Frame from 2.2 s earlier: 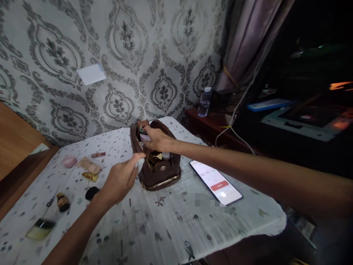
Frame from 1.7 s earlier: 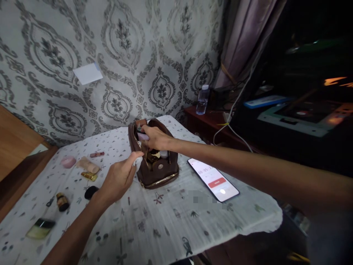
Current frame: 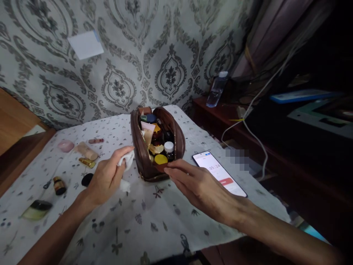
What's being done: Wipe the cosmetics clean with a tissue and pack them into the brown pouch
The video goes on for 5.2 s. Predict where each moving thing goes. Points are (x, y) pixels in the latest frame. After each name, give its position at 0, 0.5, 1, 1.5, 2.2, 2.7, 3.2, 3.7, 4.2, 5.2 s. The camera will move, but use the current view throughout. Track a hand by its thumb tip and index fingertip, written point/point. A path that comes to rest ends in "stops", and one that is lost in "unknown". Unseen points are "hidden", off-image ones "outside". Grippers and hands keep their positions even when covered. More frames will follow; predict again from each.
white tissue: (127, 162) (108, 186) (64, 204) (73, 199) (82, 199) (84, 197) (84, 197) (83, 197) (82, 197) (84, 190)
pink and silver lipstick: (96, 141) (96, 141) (96, 141) (96, 141) (96, 141) (99, 142) (98, 146) (105, 147) (96, 146) (81, 183)
left hand: (125, 161)/(133, 147) (102, 188)/(114, 179) (59, 206)/(73, 194) (67, 201)/(80, 192) (77, 202)/(85, 193) (79, 201)/(86, 192) (78, 200)/(86, 191) (77, 201)/(86, 190) (76, 200)/(85, 191) (80, 189)/(90, 180)
right hand: (174, 175)/(162, 173) (165, 167)/(155, 159) (112, 195)/(107, 194) (85, 160)/(87, 155) (97, 143)/(98, 143) (102, 145)/(103, 143) (100, 147)/(103, 148) (104, 147)/(104, 147) (96, 149)/(100, 149) (74, 193)/(83, 181)

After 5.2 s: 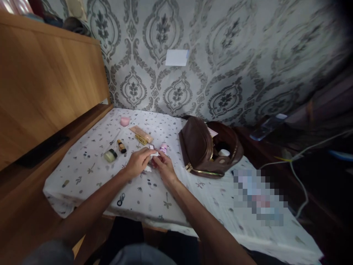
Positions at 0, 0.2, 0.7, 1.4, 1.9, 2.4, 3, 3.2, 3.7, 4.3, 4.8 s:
white tissue: (151, 158) (143, 154) (150, 156) (144, 151) (147, 160) (146, 156) (144, 152) (148, 159) (145, 155) (143, 148) (141, 153)
pink and silver lipstick: (153, 151) (149, 157) (152, 152) (149, 155) (151, 151) (150, 155) (150, 155) (152, 151) (151, 155) (150, 159) (150, 155)
left hand: (148, 155)/(156, 152) (142, 148)/(149, 145) (147, 155)/(155, 153) (143, 147)/(147, 145) (147, 159)/(152, 159) (146, 153)/(151, 151) (145, 149)/(149, 147) (147, 156)/(153, 156) (147, 151)/(151, 148) (145, 147)/(147, 150) (144, 147)/(147, 144)

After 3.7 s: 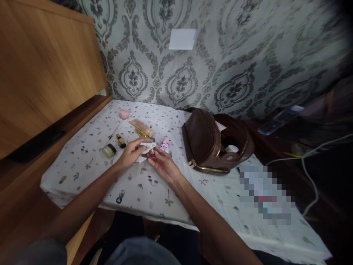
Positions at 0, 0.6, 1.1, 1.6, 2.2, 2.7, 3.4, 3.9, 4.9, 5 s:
white tissue: (146, 150) (143, 143) (141, 148) (142, 159) (145, 156) (146, 158) (147, 148) (141, 167) (163, 179) (170, 182)
pink and silver lipstick: (151, 151) (150, 155) (150, 151) (150, 152) (157, 148) (154, 149) (154, 150) (151, 150) (190, 157) (210, 163)
left hand: (147, 146)/(151, 143) (145, 142)/(147, 145) (144, 142)/(147, 139) (149, 146)/(154, 141) (150, 149)/(153, 142) (148, 145)/(145, 149) (151, 149)/(154, 144) (149, 143)/(148, 150) (177, 157)/(175, 161) (187, 162)/(185, 165)
right hand: (153, 151)/(153, 148) (152, 156)/(148, 150) (152, 154)/(151, 147) (154, 152)/(155, 145) (160, 148)/(167, 143) (158, 148)/(155, 146) (153, 151)/(151, 153) (147, 156)/(148, 151) (190, 170)/(185, 162) (211, 178)/(205, 169)

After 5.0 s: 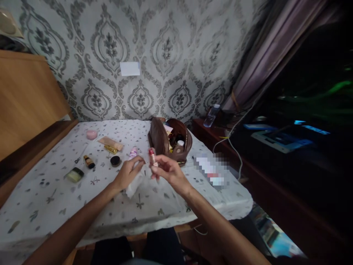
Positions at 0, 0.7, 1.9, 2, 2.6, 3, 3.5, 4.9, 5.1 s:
white tissue: (134, 183) (165, 143) (166, 144) (166, 143) (165, 144) (165, 144) (164, 144) hidden (81, 177)
pink and silver lipstick: (152, 158) (200, 129) hidden hidden hidden hidden hidden hidden hidden
left hand: (144, 162)/(145, 166) (159, 150)/(169, 145) (164, 148)/(178, 140) stops
right hand: (152, 168)/(152, 163) (203, 136)/(198, 133) (172, 137)/(168, 138) (171, 138)/(167, 138) (170, 140)/(164, 142) (171, 139)/(164, 141) (175, 134)/(170, 136) (107, 164)/(109, 171) (101, 161)/(100, 165)

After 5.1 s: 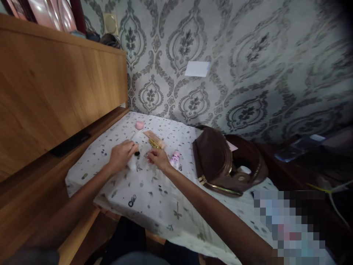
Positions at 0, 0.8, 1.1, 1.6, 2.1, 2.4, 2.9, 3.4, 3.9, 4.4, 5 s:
white tissue: (132, 162) (126, 159) (129, 168) (126, 166) (130, 164) (129, 161) (128, 160) (132, 158) (136, 156) (128, 170) (121, 169)
green jar with dark lid: (128, 155) (133, 149) (136, 155) (136, 160) (138, 158) (134, 160) (135, 161) (135, 160) (139, 159) (136, 161) (132, 161)
left hand: (138, 147)/(134, 153) (134, 153)/(135, 146) (135, 154)/(136, 150) (136, 149)/(135, 155) (136, 171)/(137, 153) (136, 167)/(137, 151) (136, 166)/(135, 151) (135, 163)/(136, 155) (132, 164)/(139, 152) (132, 160)/(137, 157) (131, 153)/(135, 152)
right hand: (147, 153)/(146, 156) (141, 153)/(139, 147) (132, 159)/(135, 150) (132, 165)/(134, 156) (133, 160)/(137, 150) (136, 158)/(135, 155) (134, 160)/(137, 157) (135, 158)/(137, 156) (139, 155)/(141, 157) (132, 162)/(137, 158) (128, 167)/(131, 157)

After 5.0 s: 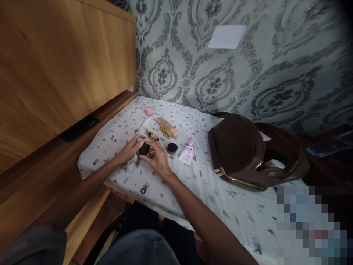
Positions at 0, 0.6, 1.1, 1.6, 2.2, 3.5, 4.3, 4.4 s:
white tissue: (132, 157) (133, 147) (134, 144) (143, 159) (163, 166) (178, 167) (183, 161) (181, 159)
small dark bottle with gold cap: (152, 136) (152, 136) (150, 135) (151, 156) (175, 156) (192, 164) (194, 159) (196, 158)
left hand: (142, 140)/(146, 139) (135, 134)/(135, 135) (135, 142)/(133, 132) (147, 139)/(149, 142) (181, 139)/(178, 146) (189, 151)/(185, 154) (195, 164)/(187, 162) (194, 159)/(186, 162)
right hand: (139, 155)/(143, 144) (142, 150)/(145, 138) (153, 138)/(153, 139) (147, 159)/(146, 152) (171, 164)/(171, 156) (197, 161)/(191, 154) (205, 157)/(201, 156) (209, 157)/(202, 153)

